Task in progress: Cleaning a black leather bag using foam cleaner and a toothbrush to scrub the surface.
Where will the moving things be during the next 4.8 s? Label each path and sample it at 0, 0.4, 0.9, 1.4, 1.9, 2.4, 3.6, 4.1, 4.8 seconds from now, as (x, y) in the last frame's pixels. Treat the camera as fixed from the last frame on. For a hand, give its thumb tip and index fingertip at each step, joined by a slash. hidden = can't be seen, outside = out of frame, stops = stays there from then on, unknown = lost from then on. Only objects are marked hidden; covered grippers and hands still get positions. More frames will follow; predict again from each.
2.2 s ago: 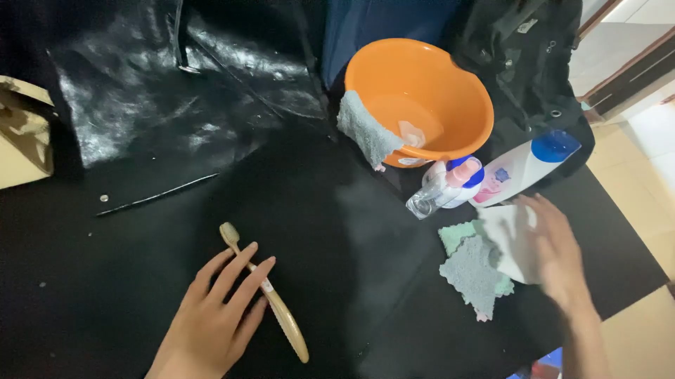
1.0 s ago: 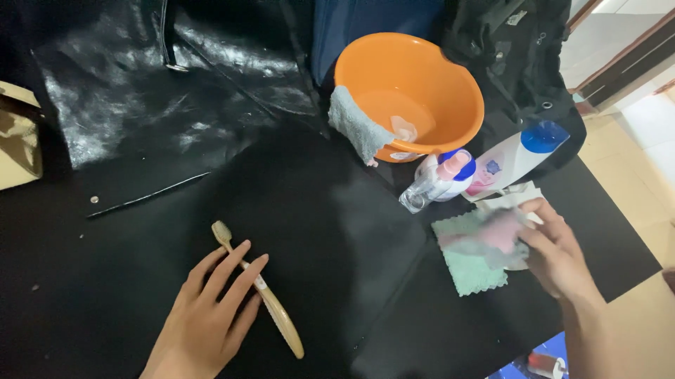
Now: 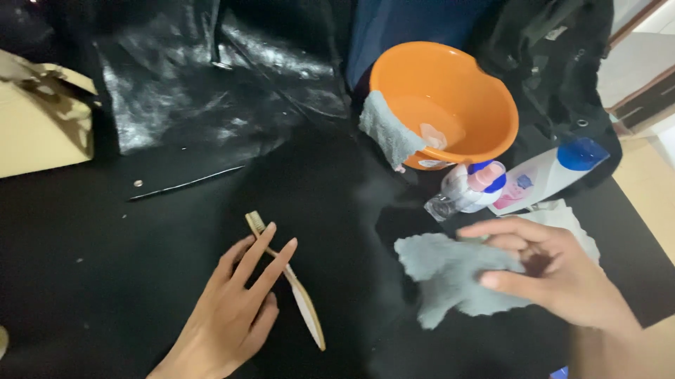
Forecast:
gray cloth with pink underside: (460, 276) (296, 315) (297, 293) (258, 239) (290, 313) (286, 293) (286, 264) (434, 288) (495, 251)
left hand: (275, 297)/(293, 242) (297, 283)/(300, 272) (261, 284)/(260, 244) (199, 222)/(203, 228) (229, 360)/(237, 343) (257, 347)/(245, 309) (287, 277)/(296, 252) (325, 342)/(324, 280) (266, 327)/(269, 292)
right hand: (479, 279)/(463, 237) (326, 304)/(296, 249) (324, 286)/(293, 266) (330, 218)/(321, 207) (366, 314)/(359, 317) (344, 317)/(333, 282) (335, 271)/(313, 252) (451, 300)/(436, 283) (474, 284)/(474, 242)

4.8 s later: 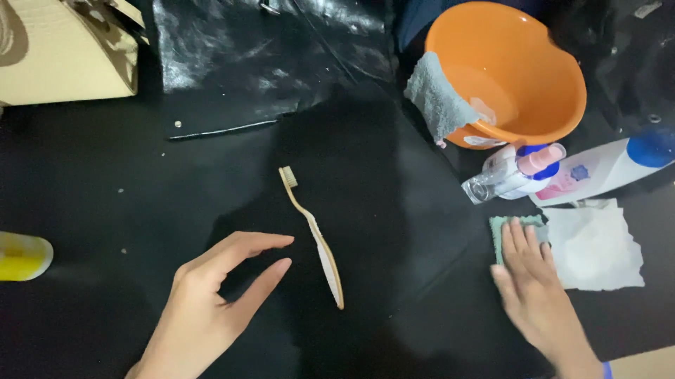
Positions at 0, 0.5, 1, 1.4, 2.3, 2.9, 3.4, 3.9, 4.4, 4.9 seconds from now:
wooden-colored toothbrush: (317, 236) (317, 236) (307, 162) (315, 151) (330, 150) (316, 161) (353, 139) (307, 151) (278, 171) (310, 164)
gray cloth with pink underside: (524, 238) (526, 257) stops
left hand: (285, 273)/(291, 241) (259, 237)/(243, 196) (186, 166)/(178, 148) (186, 163)/(183, 156) (191, 171)/(179, 156) stops
right hand: (495, 268)/(502, 226) (323, 266)/(345, 201) (335, 199)/(318, 155) (333, 168)/(341, 163) (346, 180)/(344, 141) (339, 196)/(336, 153) (366, 167)/(368, 139) (331, 177)/(323, 148) (300, 197)/(292, 171) (325, 191)/(329, 166)

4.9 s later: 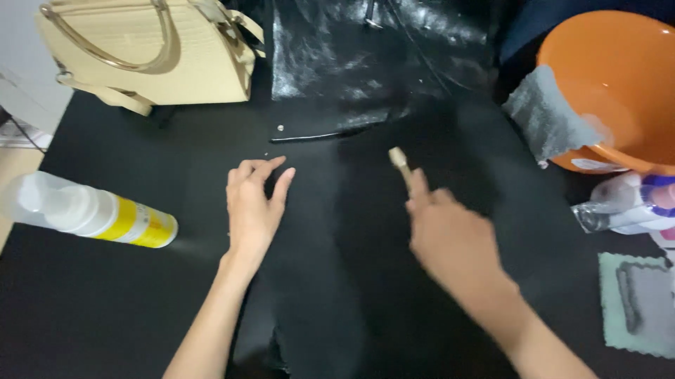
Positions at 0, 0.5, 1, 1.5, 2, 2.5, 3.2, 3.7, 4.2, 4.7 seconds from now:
wooden-colored toothbrush: (408, 177) (381, 197) (409, 174) (401, 182) (368, 207) (383, 189) (377, 200) (345, 211) (337, 184) (296, 216)
left hand: (289, 171)/(282, 162) (289, 172)/(283, 162) (290, 174)/(282, 158) (290, 175)/(282, 159) (289, 173)/(283, 163) (288, 172)/(283, 162) (289, 174)/(282, 159) (266, 172)/(270, 156) (263, 172)/(270, 156) (253, 168)/(263, 153)
right hand: (415, 203)/(418, 178) (389, 224)/(391, 194) (413, 204)/(418, 167) (406, 213)/(412, 178) (376, 233)/(382, 228) (394, 217)/(398, 183) (383, 235)/(390, 194) (354, 246)/(355, 208) (351, 210)/(351, 180) (308, 247)/(306, 212)

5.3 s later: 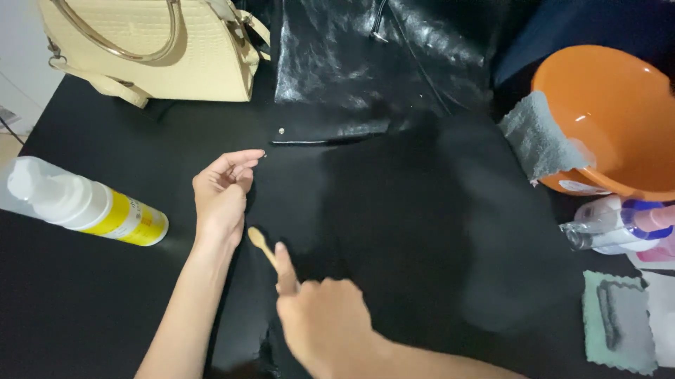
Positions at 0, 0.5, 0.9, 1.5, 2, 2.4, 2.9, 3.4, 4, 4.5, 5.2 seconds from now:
wooden-colored toothbrush: (271, 256) (331, 209) (308, 247) (318, 215) (283, 257) (270, 256) (294, 179) (275, 190) (306, 275) (299, 159) (289, 196)
matte black bag: (401, 253) (401, 253) (401, 253) (401, 253) (401, 253) (401, 253) (401, 253) (401, 253) (407, 277) (400, 236) (400, 236)
left hand: (246, 175)/(260, 154) (246, 175)/(263, 155) (245, 173)/(263, 156) (247, 173)/(263, 156) (247, 176)/(263, 156) (251, 170)/(261, 152) (258, 173)/(253, 148) (252, 169)/(252, 151) (260, 167)/(255, 151) (255, 166)/(252, 155) (254, 168)/(251, 158)
right hand: (303, 301)/(282, 249) (345, 257)/(345, 206) (308, 298)/(322, 235) (315, 256)/(332, 205) (300, 291)/(290, 249) (305, 272)/(269, 247) (323, 185)/(322, 179) (305, 195)/(275, 191) (333, 268)/(311, 275) (326, 172)/(297, 155) (324, 197)/(323, 200)

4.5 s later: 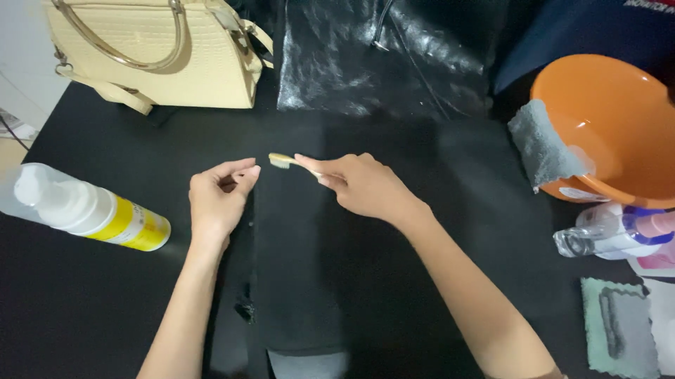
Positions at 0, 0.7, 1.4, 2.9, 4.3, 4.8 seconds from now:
wooden-colored toothbrush: (302, 164) (291, 200) (301, 165) (280, 244) (299, 279) (289, 186)
right hand: (328, 177)/(299, 160) (326, 202)/(324, 205) (334, 196)/(325, 190) (331, 249)/(313, 252) (344, 266)/(311, 273) (328, 190)/(328, 207)

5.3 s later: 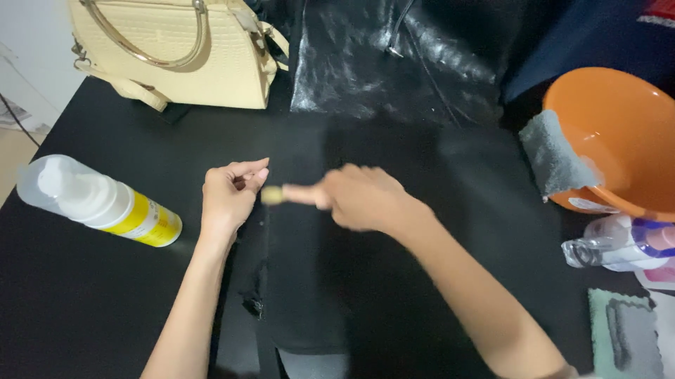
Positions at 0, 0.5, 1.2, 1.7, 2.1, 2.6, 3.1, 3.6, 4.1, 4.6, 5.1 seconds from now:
wooden-colored toothbrush: (292, 195) (297, 264) (310, 303) (302, 266) (308, 281) (335, 345) (340, 233) (343, 178) (341, 155) (343, 154) (355, 164)
left hand: (263, 172)/(264, 161) (267, 168)/(267, 159) (276, 166)/(276, 168) (287, 176)/(277, 157) (286, 177)/(276, 156) (287, 175)/(278, 157) (283, 173)/(272, 153) stops
right hand: (336, 200)/(329, 204) (340, 259)/(336, 270) (359, 295)/(333, 305) (362, 260)/(299, 259) (368, 277)/(303, 279) (384, 319)/(338, 338) (389, 237)/(356, 242) (383, 203)/(345, 179) (380, 162)/(341, 152) (380, 168)/(344, 159) (391, 177)/(363, 176)

